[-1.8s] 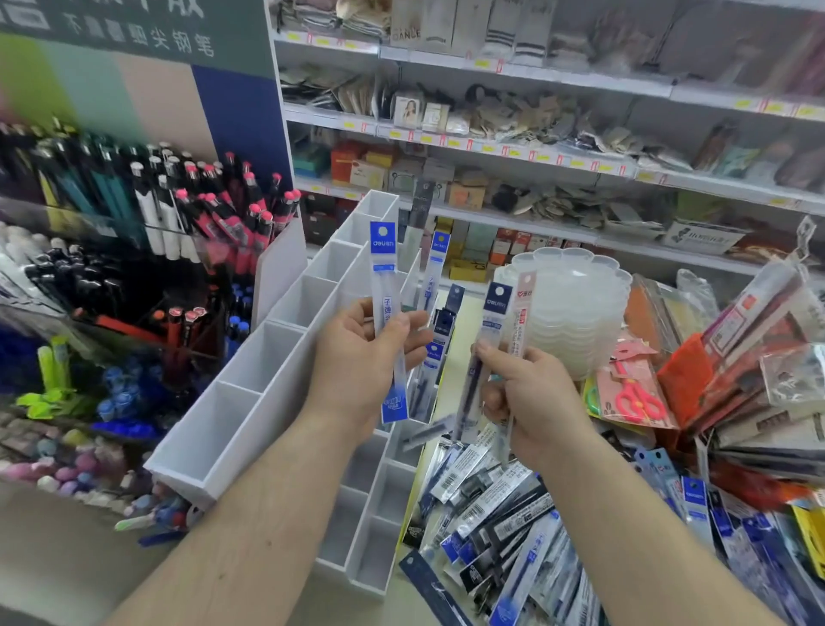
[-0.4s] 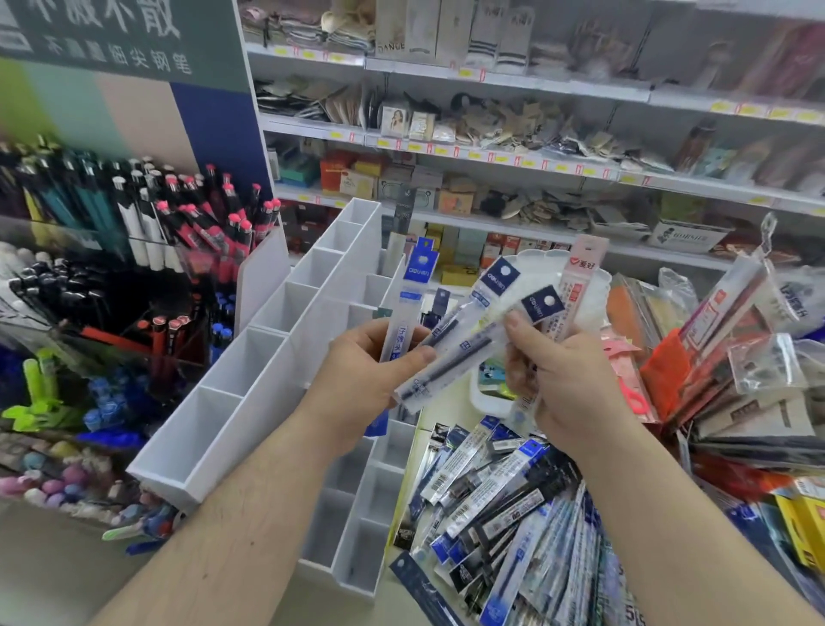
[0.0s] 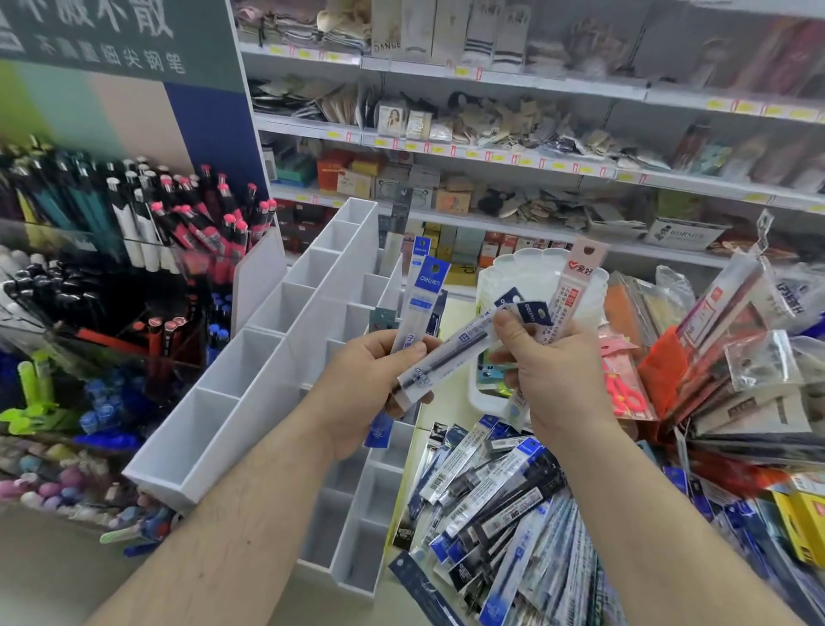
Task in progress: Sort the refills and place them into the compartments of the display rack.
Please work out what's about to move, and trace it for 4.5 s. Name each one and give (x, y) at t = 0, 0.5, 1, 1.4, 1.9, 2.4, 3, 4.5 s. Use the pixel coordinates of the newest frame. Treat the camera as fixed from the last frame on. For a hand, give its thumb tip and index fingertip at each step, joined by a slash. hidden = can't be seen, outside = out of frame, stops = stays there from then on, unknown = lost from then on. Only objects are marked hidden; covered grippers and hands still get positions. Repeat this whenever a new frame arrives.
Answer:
blue refill pack: (407, 346) (401, 347) (358, 333) (369, 337) (377, 342) (447, 269) (419, 282) (407, 278)
navy-topped refill packs: (467, 348) (466, 348) (493, 309) (425, 344) (420, 339) stops
pink refill pack: (558, 316) (540, 326) (546, 298) (444, 315) (493, 335) (513, 235) (436, 253) (524, 257)
left hand: (426, 343)/(445, 350) (441, 381)/(442, 360) (366, 303)/(400, 328) (357, 307)/(416, 327) (378, 325)/(394, 323) (387, 316)/(384, 301) (378, 324)/(380, 323) (319, 305)/(337, 269)
right hand: (495, 312)/(502, 319) (477, 317)/(493, 305) (492, 298)/(501, 309) (421, 341)/(433, 353) (452, 336)/(452, 337) (463, 246)/(467, 258) (410, 271)/(421, 277) (525, 249)/(516, 252)

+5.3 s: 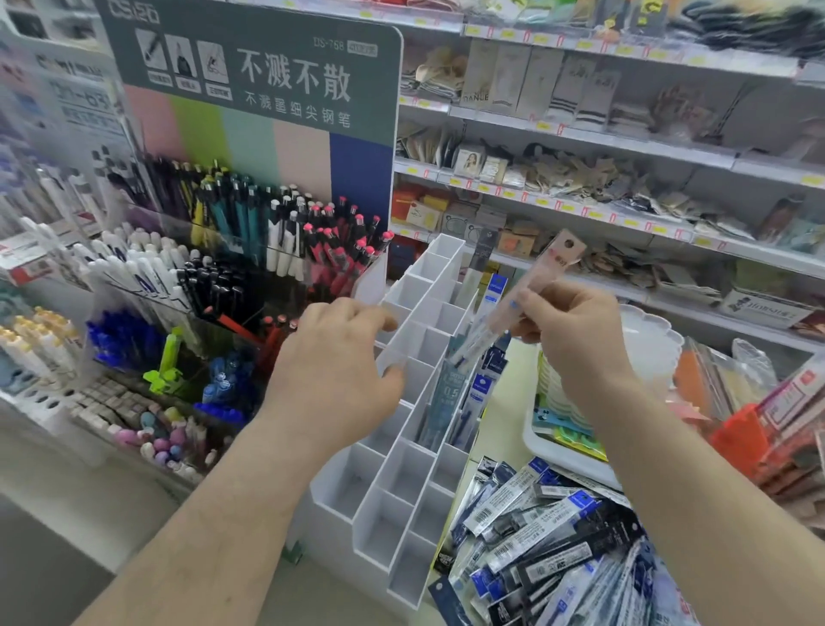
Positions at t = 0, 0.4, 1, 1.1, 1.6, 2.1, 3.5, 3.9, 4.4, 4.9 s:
pink refill pack: (518, 301) (442, 401) (463, 405) (473, 400) (448, 405) (472, 389) (493, 393) stops
teal refill pack: (445, 394) (445, 394) (445, 394) (445, 394) (445, 394) (445, 394) (445, 394) (445, 394) (527, 367) (705, 405)
left hand: (398, 357)/(393, 315) (369, 359)/(390, 325) (373, 354)/(394, 322) (373, 353)/(394, 321) (410, 350)/(432, 324) (447, 388)/(450, 353) (460, 386)/(448, 339) (459, 382)/(453, 342) (439, 383)/(447, 355) (529, 398)/(539, 400)
right hand: (520, 293)/(510, 298) (440, 396)/(442, 405) (465, 393)/(464, 409) (485, 379)/(480, 391) (450, 392)/(464, 403) (466, 360)/(463, 362) (500, 411)/(495, 405) (458, 402)/(456, 408) (504, 358)/(507, 378) (663, 378)/(677, 397)

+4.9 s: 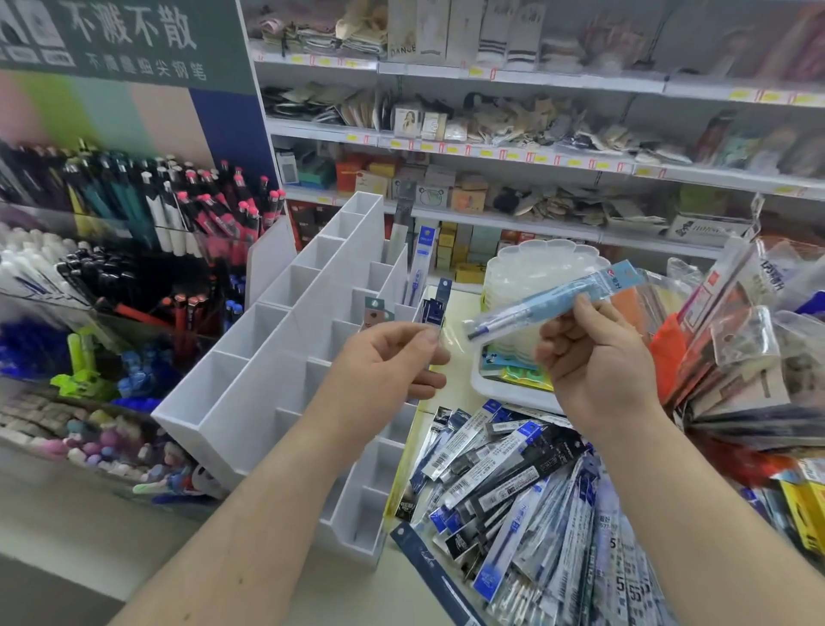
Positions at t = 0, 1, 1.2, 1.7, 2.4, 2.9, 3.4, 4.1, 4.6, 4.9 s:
teal refill pack: (554, 302) (545, 336) (535, 343) (510, 378) (448, 374) (463, 406) (456, 405) (474, 405) (477, 344) (482, 313)
left hand: (435, 335)/(446, 335) (485, 387)/(492, 363) (498, 399)/(497, 378) (520, 418)/(511, 400) (492, 318)/(490, 323) (488, 324)/(497, 324) (471, 318)/(484, 322) (471, 327)/(482, 324) (458, 326)/(469, 362) (446, 381)/(446, 366)
right hand: (566, 296)/(569, 309) (556, 311)/(531, 325) (545, 310)/(530, 334) (502, 328)/(459, 355) (541, 286)/(519, 324) (487, 304)/(482, 324) (472, 309)/(468, 332) (480, 328)/(474, 349) (488, 354)/(476, 348) (480, 348)/(494, 309)

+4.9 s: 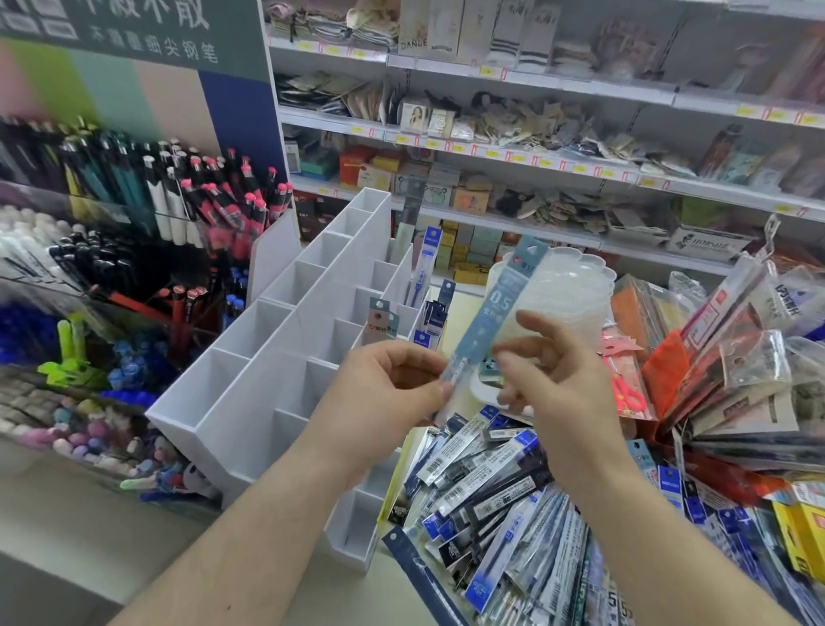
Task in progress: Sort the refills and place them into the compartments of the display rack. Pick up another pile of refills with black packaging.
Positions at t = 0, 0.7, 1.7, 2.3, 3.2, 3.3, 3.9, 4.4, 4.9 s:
teal refill pack: (491, 323) (371, 354) (385, 344) (372, 351) (388, 347) stops
bunch of black refill packs: (505, 493) (505, 493) (505, 493) (505, 493) (505, 493) (505, 493) (505, 493) (525, 466) (518, 456)
left hand: (451, 391)/(453, 376) (342, 322)/(341, 307) (375, 354)/(368, 287) (370, 365)/(373, 303) (382, 348)/(346, 276) (389, 350)/(353, 277) (512, 495)/(464, 421) (483, 491)/(463, 440) (468, 476)/(459, 454)
right hand: (488, 358)/(504, 319) (361, 372)/(366, 362) (390, 360)/(392, 346) (396, 380)/(374, 339) (403, 356)/(386, 278) (400, 355)/(382, 283) (548, 526)/(557, 493) (531, 522)/(561, 480) (525, 508)/(528, 475)

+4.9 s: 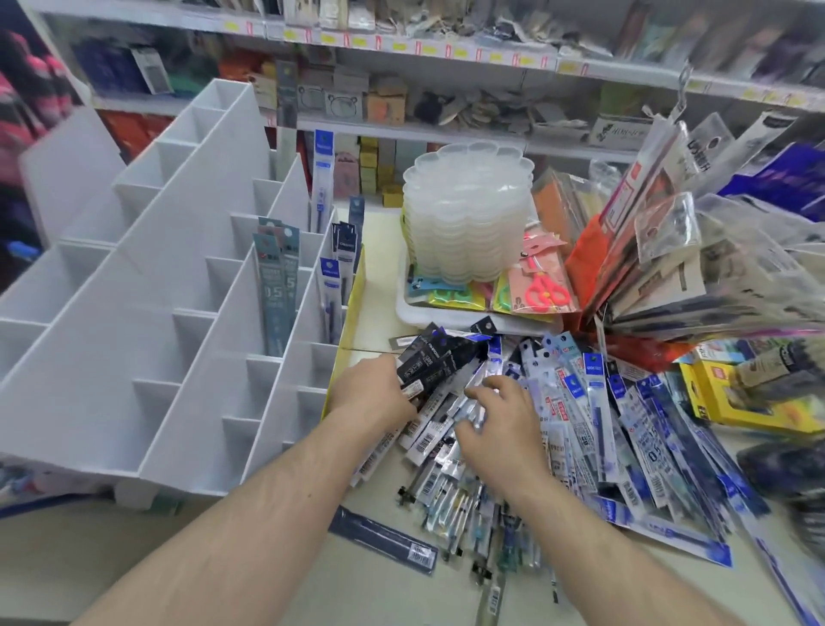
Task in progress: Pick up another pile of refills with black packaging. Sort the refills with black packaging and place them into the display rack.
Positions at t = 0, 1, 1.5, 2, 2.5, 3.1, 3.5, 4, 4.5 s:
bunch of black refill packs: (419, 377) hidden hidden (261, 416) (278, 404) (374, 368) (425, 354) (524, 364) (410, 386)
single black refill pack: hidden (519, 320) (509, 318) (491, 338) (519, 307) (472, 325) (453, 364) stops
left hand: (404, 400)/(393, 381) (432, 402)/(440, 372) (449, 405)/(415, 326) (458, 412)/(429, 351) (418, 370)/(402, 368) (377, 353)/(364, 341) (384, 336)/(361, 340) (441, 354)/(402, 345) (387, 308)/(360, 310)
right hand: (462, 418)/(464, 387) (485, 315)/(464, 302) (416, 346)/(414, 318) (450, 312)/(413, 317) (486, 361)/(484, 323) (482, 342)/(471, 312) (459, 404)/(454, 356) (409, 385)/(373, 386) (367, 470)/(348, 415)

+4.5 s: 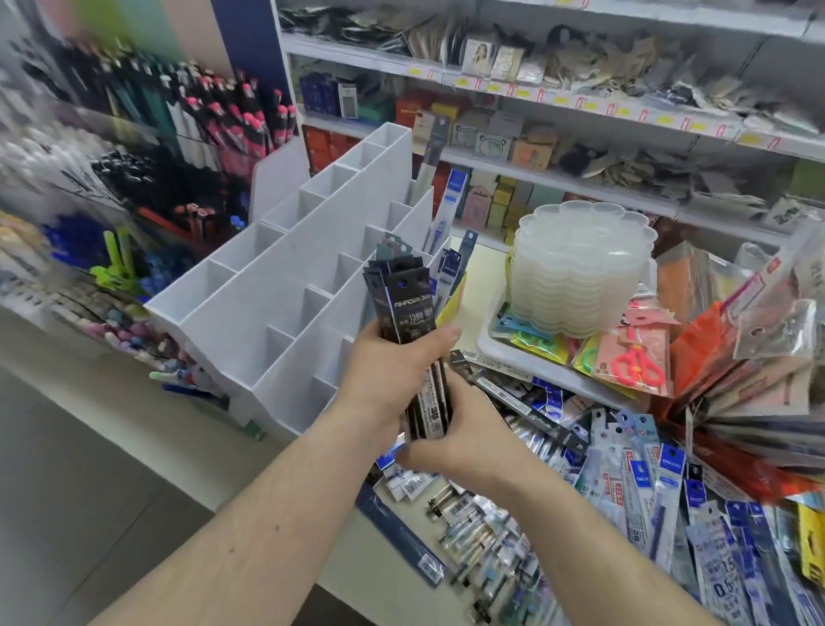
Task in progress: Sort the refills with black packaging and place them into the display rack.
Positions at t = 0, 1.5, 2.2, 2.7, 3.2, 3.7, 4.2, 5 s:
bunch of black refill packs: (412, 346) (369, 328) (326, 345) (331, 303) (314, 287) (258, 137) (322, 152) (392, 178)
black and grey refill pack: hidden (442, 339) (406, 364) (396, 329) (384, 312) (481, 144) (428, 155) hidden
blue refill pack: hidden (377, 334) (343, 367) (352, 332) (332, 325) (300, 158) (347, 166) (470, 224)
left hand: (459, 328)/(437, 323) (403, 355)/(406, 320) (369, 376)/(382, 346) (383, 357)/(389, 315) (356, 330)/(367, 296) (327, 168)/(326, 150) (379, 181)/(381, 172) (408, 215)/(424, 199)
right hand: (402, 456)/(402, 406) (439, 305)/(410, 303) (416, 299)/(387, 337) (402, 294)/(397, 307) (389, 282)/(390, 293) (482, 144)/(478, 142) (414, 170)/(420, 183) (476, 197)/(461, 201)

